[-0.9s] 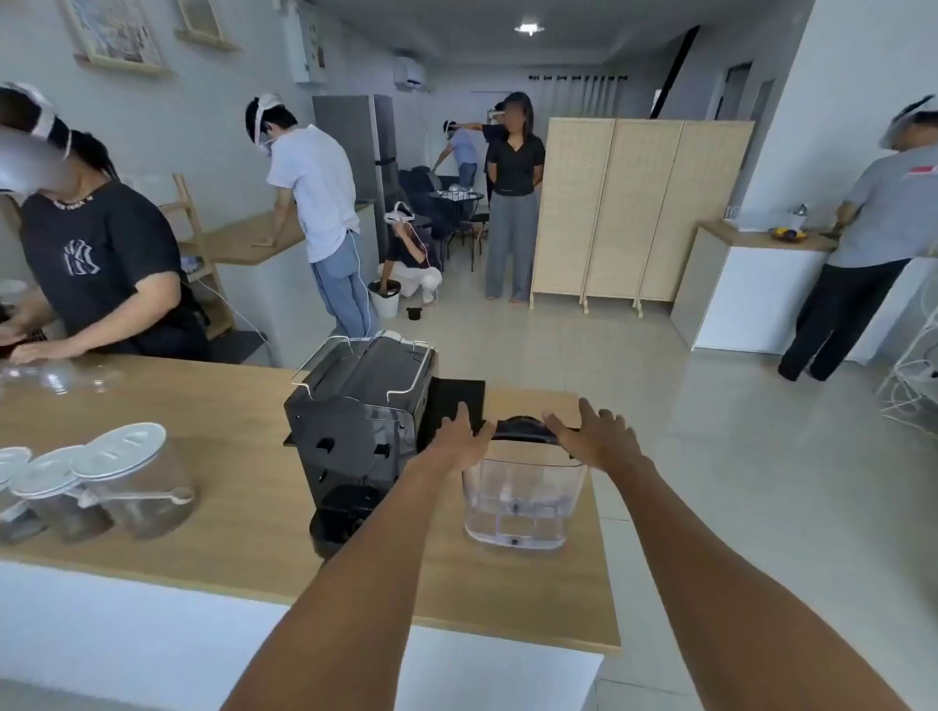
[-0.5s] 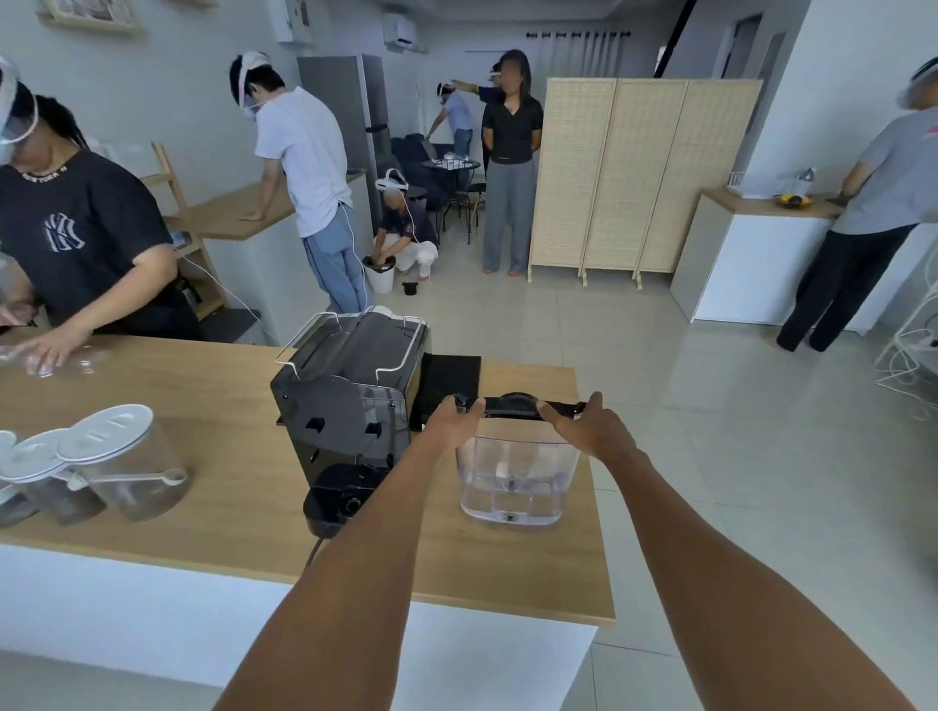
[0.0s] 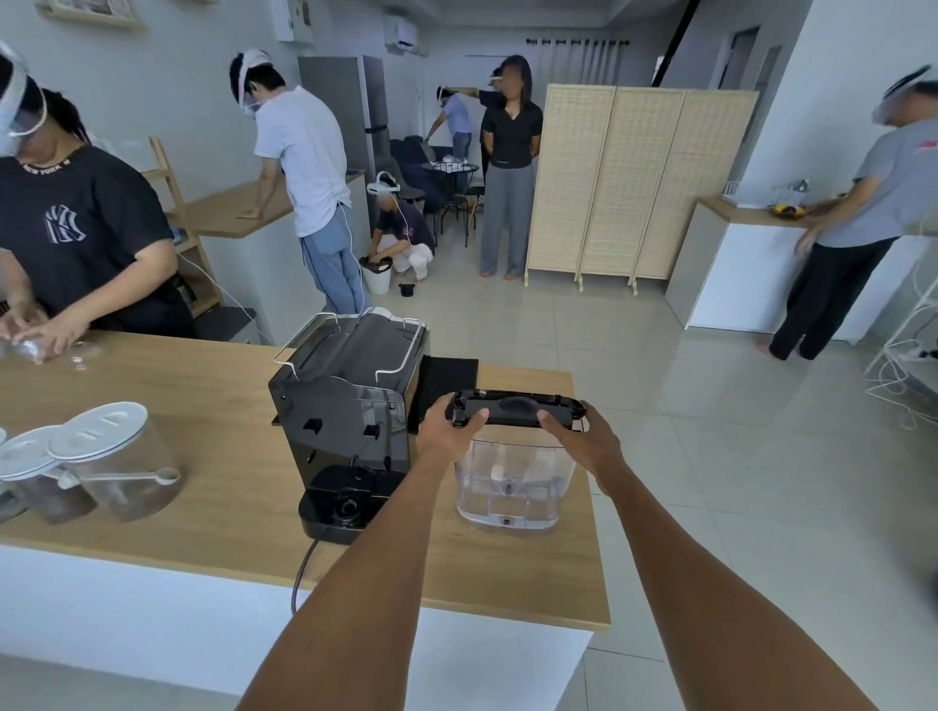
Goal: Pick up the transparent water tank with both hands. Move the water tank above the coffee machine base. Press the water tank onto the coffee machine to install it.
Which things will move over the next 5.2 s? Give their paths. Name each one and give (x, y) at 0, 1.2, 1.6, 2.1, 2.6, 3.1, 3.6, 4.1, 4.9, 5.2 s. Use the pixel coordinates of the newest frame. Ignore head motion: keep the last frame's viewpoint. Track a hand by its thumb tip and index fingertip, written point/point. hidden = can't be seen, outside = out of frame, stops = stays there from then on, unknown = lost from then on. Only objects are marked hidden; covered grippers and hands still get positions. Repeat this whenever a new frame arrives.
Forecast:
transparent water tank with black lid: (513, 466) (513, 468) (512, 473) (512, 470) (513, 466) (512, 464) (514, 460) (515, 460) (375, 436) (316, 425)
left hand: (491, 408)/(455, 400) (458, 377)/(460, 408) (484, 410)/(462, 391) (486, 409)/(461, 394) (494, 411)/(473, 387) (495, 419)/(473, 392) (499, 456)/(473, 396) (500, 456)/(471, 390) (349, 431)/(314, 346) (290, 416)/(263, 340)
right hand: (540, 413)/(564, 406) (578, 390)/(570, 406) (551, 419)/(570, 402) (553, 414)/(563, 402) (554, 400)/(558, 402) (561, 417)/(566, 395) (528, 478)/(566, 410) (531, 470)/(570, 409) (403, 441)/(444, 357) (346, 432)/(390, 353)

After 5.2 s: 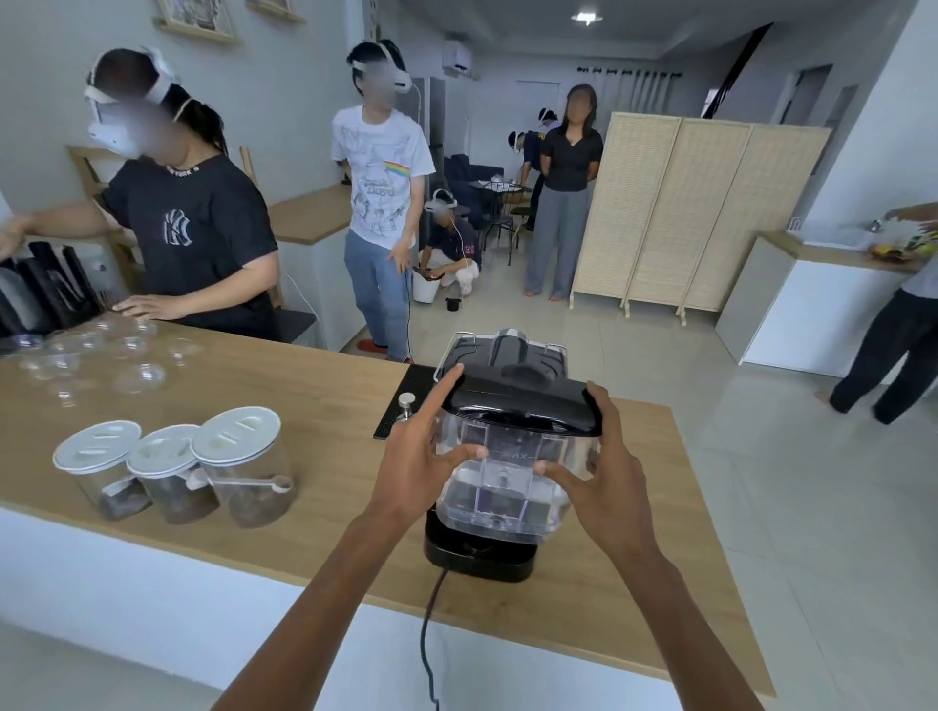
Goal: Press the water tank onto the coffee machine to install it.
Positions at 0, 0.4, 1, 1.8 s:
transparent water tank with black lid: (511, 456) (487, 451) (482, 478) (482, 484)
left hand: (489, 444)/(455, 361) (467, 439)/(439, 366) (460, 472)/(437, 406) (446, 481)/(414, 416)
right hand: (536, 465)/(588, 386) (512, 457)/(565, 387) (504, 480)/(553, 421) (510, 495)/(594, 439)

